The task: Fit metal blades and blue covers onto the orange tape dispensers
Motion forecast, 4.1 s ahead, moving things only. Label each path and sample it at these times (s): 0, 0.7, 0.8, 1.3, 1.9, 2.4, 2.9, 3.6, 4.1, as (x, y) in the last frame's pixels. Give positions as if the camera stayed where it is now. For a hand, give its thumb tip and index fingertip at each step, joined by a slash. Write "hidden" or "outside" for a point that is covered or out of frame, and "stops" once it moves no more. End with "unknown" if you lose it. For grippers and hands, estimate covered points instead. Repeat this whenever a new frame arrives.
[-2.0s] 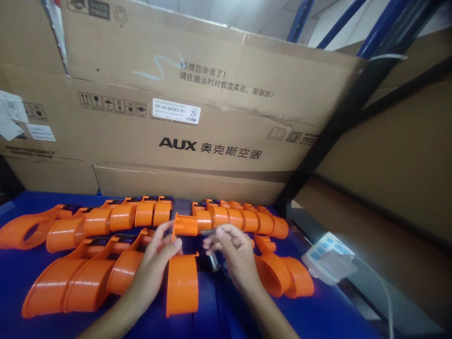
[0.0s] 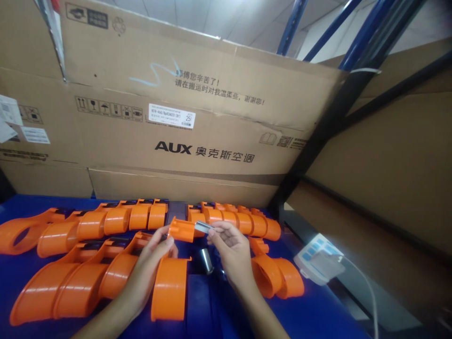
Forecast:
orange tape dispenser: (171, 274) (176, 284) (179, 287) (187, 287) (170, 289) (160, 286) (157, 285) (179, 289) (181, 293)
thin metal blade: (203, 227) (200, 229) (200, 230) (199, 227) (184, 226) (178, 221) (176, 218) (184, 230) hidden
black curved metal plate: hidden hidden hidden hidden hidden hidden hidden (213, 229) (192, 238)
left hand: (174, 234)/(176, 233) (180, 240)/(182, 229) (181, 243)/(183, 229) (184, 247)/(184, 230) (173, 238)/(174, 227) (167, 232)/(170, 240) (164, 232)/(162, 251) (178, 241)/(180, 237) (183, 246)/(183, 236)
right hand: (209, 229)/(213, 226) (207, 234)/(209, 231) (206, 234)/(209, 228) (209, 234)/(208, 230) (201, 239)/(195, 236) (193, 258)/(197, 254) (172, 280)/(172, 277) (218, 233)/(219, 225) (202, 243)/(200, 237)

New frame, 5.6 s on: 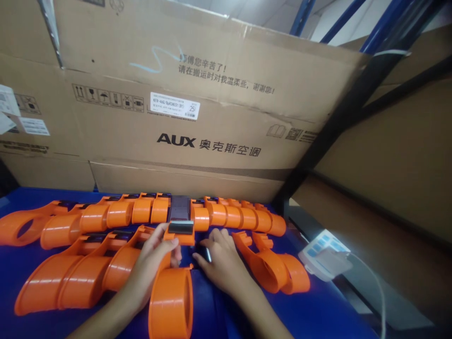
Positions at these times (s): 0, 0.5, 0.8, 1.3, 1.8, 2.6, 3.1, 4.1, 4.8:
orange tape dispenser: (172, 290) (173, 289) (175, 288) (175, 290) (176, 288) (179, 289) (172, 294) (173, 301) (163, 293)
black curved metal plate: (181, 228) (181, 230) (182, 230) (184, 232) (182, 230) (184, 234) (190, 239) (187, 244) hidden
small blue end cap: hidden hidden (220, 243) (218, 245) (198, 244) (197, 243) (207, 243) (191, 252) (169, 231)
left hand: (179, 235)/(178, 231) (180, 236)/(179, 231) (183, 236)/(181, 229) (183, 238)/(180, 229) (182, 236)/(180, 227) (186, 241)/(180, 231) (191, 244)/(189, 230) (194, 254)/(195, 232) (170, 229)/(182, 217)
right hand: (197, 253)/(199, 248) (203, 242)/(201, 246) (208, 235)/(207, 240) (209, 237)/(209, 240) (200, 250)/(202, 252) (198, 248)/(200, 257) (215, 240)/(211, 232) (200, 245)/(199, 235) (198, 276)/(188, 276)

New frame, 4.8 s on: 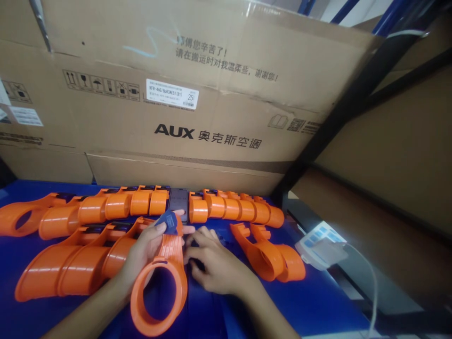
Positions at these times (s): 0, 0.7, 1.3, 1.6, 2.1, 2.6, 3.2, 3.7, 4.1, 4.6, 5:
orange tape dispenser: (162, 281) (167, 302) (170, 288) (184, 268) (196, 254) (185, 245) (187, 226) (184, 227) (184, 226) (196, 272) (184, 241)
black curved metal plate: hidden hidden hidden hidden hidden hidden hidden hidden hidden (172, 239) (153, 212)
small blue end cap: (167, 222) (190, 252) (178, 234) (177, 228) (178, 234) (172, 250) hidden hidden hidden (190, 239) (167, 209)
blue plastic cover: hidden (210, 256) (206, 232) (202, 232) (200, 232) (201, 238) (197, 241) (195, 242) (195, 241) (200, 240) (175, 223)
left hand: (168, 220)/(181, 209) (189, 252)/(202, 235) (175, 230)/(191, 220) (178, 229)/(179, 214) (184, 236)/(177, 211) (181, 248)/(171, 211) (183, 237)/(172, 219) (179, 238)/(168, 223) (179, 237)/(168, 220) (188, 247)/(187, 227) unknown
right hand: (196, 265)/(186, 265) (209, 226)/(207, 224) (212, 223)/(203, 206) (207, 232)/(201, 214) (201, 238)/(196, 220) (195, 253)/(195, 216) (191, 253)/(197, 222) (190, 252)/(197, 222) (191, 254)/(198, 222) (210, 234)/(193, 228) (192, 288)/(195, 226)

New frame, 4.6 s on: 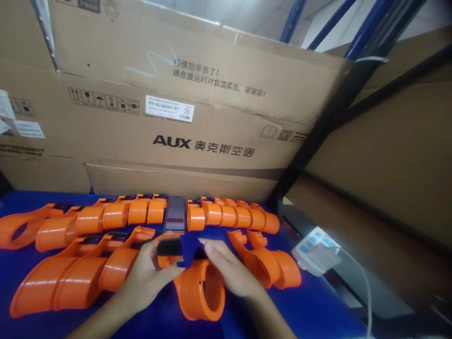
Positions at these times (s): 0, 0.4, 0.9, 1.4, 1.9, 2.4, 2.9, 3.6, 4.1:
orange tape dispenser: (194, 280) (182, 249) (253, 228) (308, 241) (274, 255) (253, 256) (258, 261) stops
orange tape dispenser: (258, 262) (258, 262) (258, 262) (252, 253) (194, 263) (183, 274) (181, 292) (182, 258) (175, 272)
black curved metal plate: (169, 247) (151, 221) (224, 187) hidden hidden hidden hidden hidden hidden
small blue end cap: (188, 247) (165, 217) (235, 189) hidden hidden hidden hidden hidden hidden
blue plastic cover: (198, 248) (173, 231) (240, 240) hidden hidden hidden hidden hidden hidden
right hand: (207, 241)/(190, 235) (189, 296)/(192, 234) (282, 233)/(261, 223) (323, 236)/(314, 242) (271, 242)/(287, 265) (247, 253)/(262, 250) (206, 247)/(203, 227) (201, 211)/(202, 227) (206, 252)/(211, 253)

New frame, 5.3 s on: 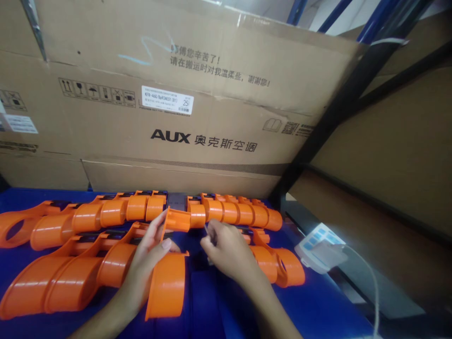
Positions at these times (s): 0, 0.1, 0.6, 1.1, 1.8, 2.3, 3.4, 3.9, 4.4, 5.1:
orange tape dispenser: (167, 273) (166, 272) (164, 276) (166, 277) (170, 275) (180, 280) hidden hidden hidden (172, 286)
thin metal blade: (207, 229) (204, 226) (203, 215) (201, 218) (201, 217) (193, 216) hidden hidden hidden (180, 218)
right hand: (209, 237)/(209, 241) (205, 234)/(207, 236) (206, 214)/(204, 224) (205, 215)/(202, 225) (205, 216)/(201, 227) (200, 221)/(193, 212) (208, 235)/(208, 242) (173, 255)/(163, 250) (184, 248)/(180, 248) (208, 224)/(204, 219)

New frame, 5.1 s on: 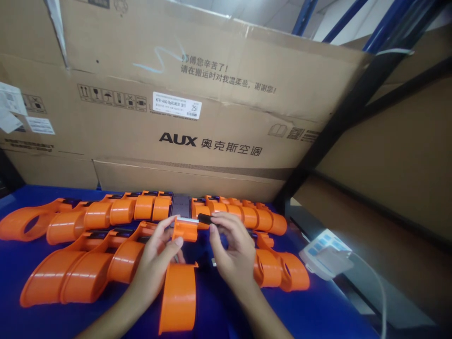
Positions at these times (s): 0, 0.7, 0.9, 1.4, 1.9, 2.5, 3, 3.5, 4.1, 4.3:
black curved metal plate: (206, 218) (187, 227) (186, 229) (182, 226) stops
small blue end cap: hidden hidden hidden hidden hidden (208, 228) (204, 230) (210, 230) (199, 230) (197, 231)
left hand: (183, 234)/(177, 215) (187, 240)/(182, 221) (188, 239)/(183, 221) (184, 236)/(180, 221) stops
right hand: (215, 226)/(211, 220) (199, 237)/(192, 227) (201, 237)/(193, 225) (208, 235)/(211, 238) (203, 237)/(203, 237) (208, 228)/(204, 223) (199, 230)/(204, 234) (207, 228)/(205, 230) (199, 233)/(201, 245) (199, 236)/(195, 241)

